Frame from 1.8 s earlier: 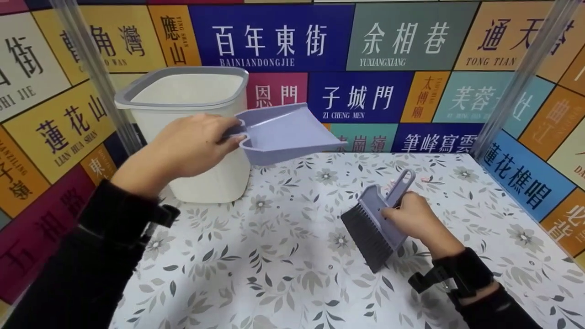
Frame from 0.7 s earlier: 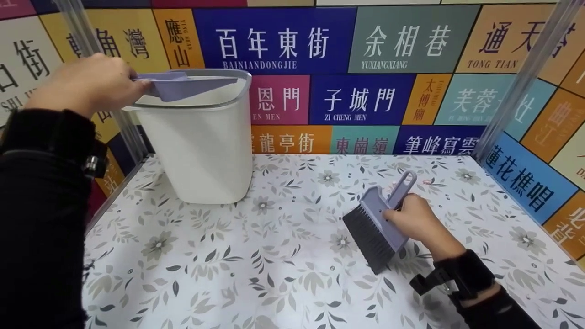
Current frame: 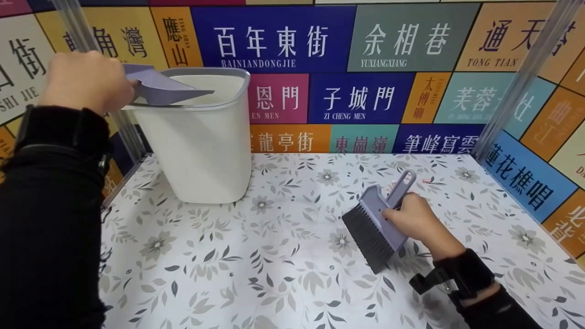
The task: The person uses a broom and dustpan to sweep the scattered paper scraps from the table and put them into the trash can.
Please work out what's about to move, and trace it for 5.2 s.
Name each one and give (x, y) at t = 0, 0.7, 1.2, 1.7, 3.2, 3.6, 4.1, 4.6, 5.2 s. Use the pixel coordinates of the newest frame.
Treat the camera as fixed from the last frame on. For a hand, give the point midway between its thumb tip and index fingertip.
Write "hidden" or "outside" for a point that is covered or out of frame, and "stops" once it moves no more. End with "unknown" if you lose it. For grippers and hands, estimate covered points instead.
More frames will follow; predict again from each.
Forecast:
purple dustpan: (165, 88) (167, 68) (177, 58) (192, 54) (173, 62) (179, 65) (191, 60) (222, 71) (267, 97)
left hand: (128, 91) (136, 65) (144, 50) (159, 48) (135, 60) (143, 77) (153, 74) (183, 79) (229, 107)

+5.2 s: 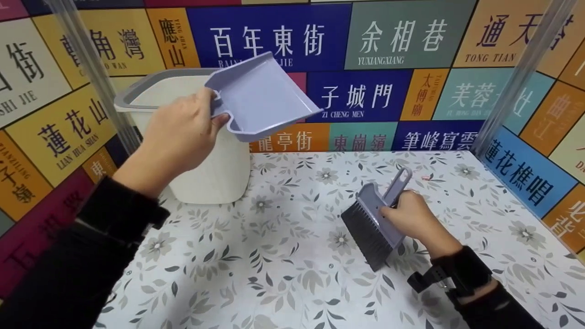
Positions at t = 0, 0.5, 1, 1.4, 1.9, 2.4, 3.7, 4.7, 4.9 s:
purple dustpan: (262, 97) (291, 148) (299, 178) (312, 211) (315, 230) (314, 237) stops
purple hand broom: (377, 218) (377, 218) (377, 218) (378, 218) (377, 217) (377, 217) (389, 207) (444, 184) (433, 187)
left hand: (225, 107) (261, 153) (273, 182) (286, 210) (291, 226) (291, 232) (287, 240) stops
right hand: (390, 206) (390, 205) (390, 205) (389, 205) (389, 206) (390, 205) (401, 193) (456, 190) (447, 191)

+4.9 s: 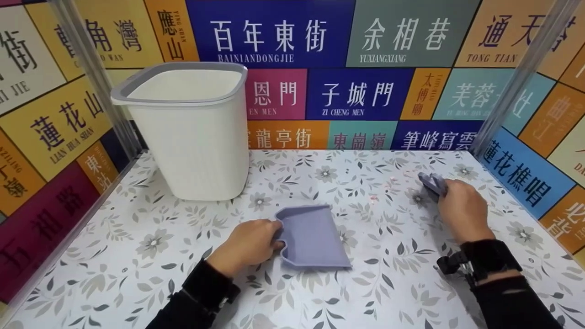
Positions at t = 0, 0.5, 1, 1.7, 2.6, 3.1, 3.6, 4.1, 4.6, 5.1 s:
purple hand broom: (433, 186) (420, 187) (412, 189) (435, 179) (442, 163) (425, 163) (415, 166) (407, 173) (414, 170) (406, 173)
right hand: (447, 191) (434, 190) (429, 192) (450, 180) (455, 167) (438, 166) (426, 168) (423, 173) (429, 173) (422, 179)

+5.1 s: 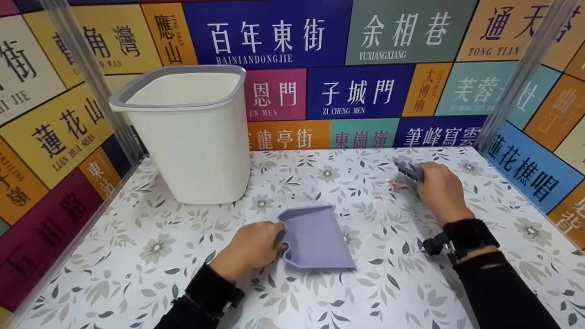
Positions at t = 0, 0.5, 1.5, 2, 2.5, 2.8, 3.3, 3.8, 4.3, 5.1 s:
purple hand broom: (409, 171) (401, 175) (391, 177) (395, 175) (391, 184) (391, 188) (388, 193) (386, 197) (398, 187) (386, 192)
pink paper scraps: (393, 186) (390, 186) (378, 196) (378, 197) (378, 197) (378, 196) (377, 200) (373, 210) stops
right hand: (426, 177) (417, 180) (403, 176) (408, 175) (407, 185) (407, 191) (401, 193) (399, 196) (412, 190) (402, 199)

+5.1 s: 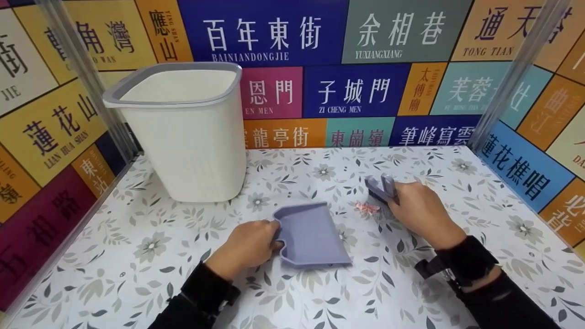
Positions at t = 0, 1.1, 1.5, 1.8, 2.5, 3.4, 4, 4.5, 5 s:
purple hand broom: (381, 190) (372, 200) (369, 196) (364, 203) (368, 209) (380, 198) (367, 204) (361, 211) (363, 217)
pink paper scraps: (367, 208) (355, 217) (355, 217) (354, 217) (357, 220) (356, 230) (356, 230) (351, 233) (346, 236)
right hand: (398, 197) (383, 200) (386, 198) (376, 201) (377, 207) (391, 199) (385, 211) (374, 216) (373, 213)

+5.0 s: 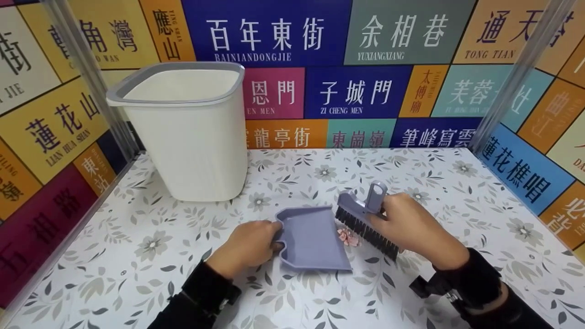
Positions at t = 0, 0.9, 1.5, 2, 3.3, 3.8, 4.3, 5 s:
purple hand broom: (365, 218) (360, 213) (354, 225) (346, 232) (346, 227) (332, 230) (340, 227) (331, 230)
pink paper scraps: (347, 237) (348, 237) (346, 239) (334, 252) (333, 252) (327, 254) (320, 256) (320, 256)
right hand: (374, 214) (376, 219) (364, 226) (357, 227) (359, 234) (349, 238) (351, 219) (345, 233)

